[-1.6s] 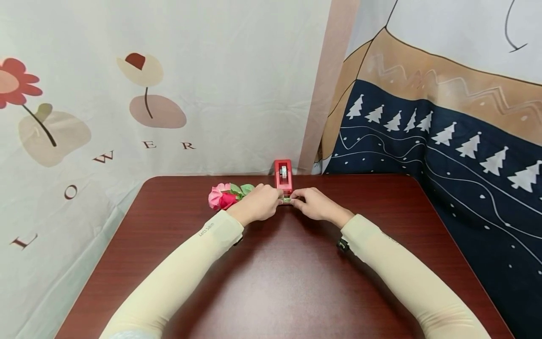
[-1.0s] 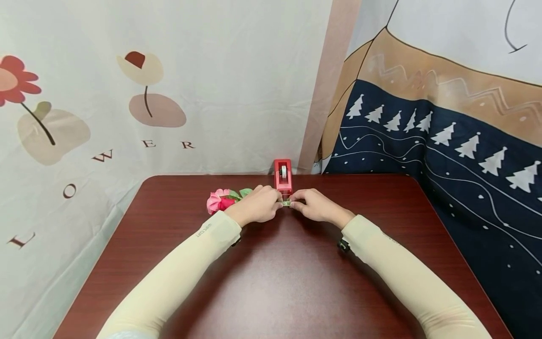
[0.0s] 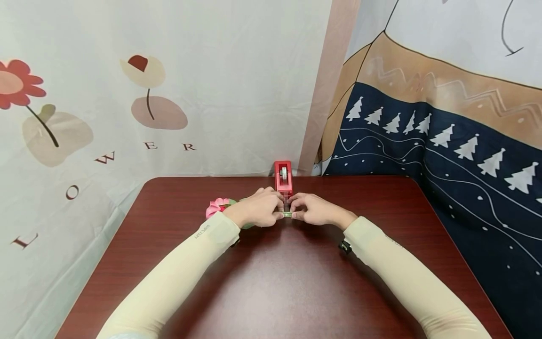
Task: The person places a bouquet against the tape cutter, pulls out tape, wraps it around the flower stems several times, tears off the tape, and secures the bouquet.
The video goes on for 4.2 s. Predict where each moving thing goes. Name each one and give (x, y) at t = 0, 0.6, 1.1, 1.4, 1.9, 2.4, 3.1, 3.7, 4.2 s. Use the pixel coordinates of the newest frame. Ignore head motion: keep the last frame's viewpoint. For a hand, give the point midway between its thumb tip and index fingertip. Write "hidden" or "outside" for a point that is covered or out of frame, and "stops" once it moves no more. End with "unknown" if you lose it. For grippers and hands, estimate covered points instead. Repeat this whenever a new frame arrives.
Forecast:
right hand: (286, 217) (285, 216) (284, 215) (285, 214) (283, 213) (284, 212) (284, 208) stops

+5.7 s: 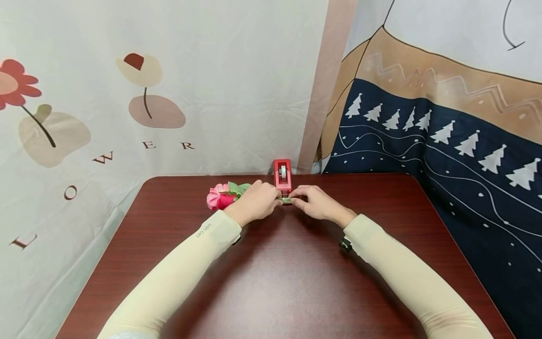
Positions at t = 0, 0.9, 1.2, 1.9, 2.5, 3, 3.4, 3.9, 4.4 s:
bouquet of red and pink roses: (240, 192) (239, 190) (239, 191) (238, 192) (237, 195) (237, 196) (235, 199) (232, 209) (232, 209)
left hand: (273, 205) (272, 202) (271, 202) (275, 201) (272, 204) (274, 205) (270, 211) (272, 218) (270, 217)
right hand: (283, 201) (285, 201) (284, 200) (284, 198) (281, 198) (282, 202) (283, 208) (284, 214) (277, 199)

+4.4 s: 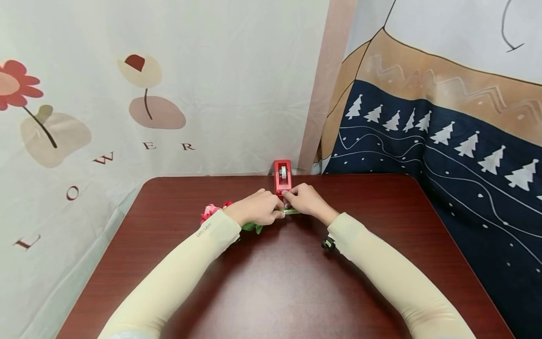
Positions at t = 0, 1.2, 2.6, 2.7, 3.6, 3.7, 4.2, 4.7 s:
bouquet of red and pink roses: (233, 209) (232, 208) (232, 192) (234, 189) (249, 151) (248, 150) (250, 144) (253, 144)
left hand: (271, 217) (272, 220) (270, 209) (271, 205) (267, 182) (267, 180) (271, 186) (269, 189)
right hand: (277, 200) (278, 203) (282, 212) (282, 210) (281, 194) (281, 194) (283, 194) (285, 188)

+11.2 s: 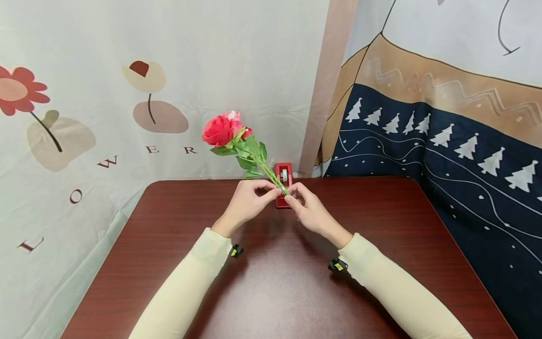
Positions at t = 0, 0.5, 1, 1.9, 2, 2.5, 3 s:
bouquet of red and pink roses: (252, 154) (253, 155) (282, 151) (333, 168) (338, 173) (346, 189) (345, 196)
left hand: (273, 192) (272, 192) (264, 193) (254, 197) stops
right hand: (278, 197) (279, 197) (298, 197) (344, 216) (348, 219) (355, 229) (349, 232)

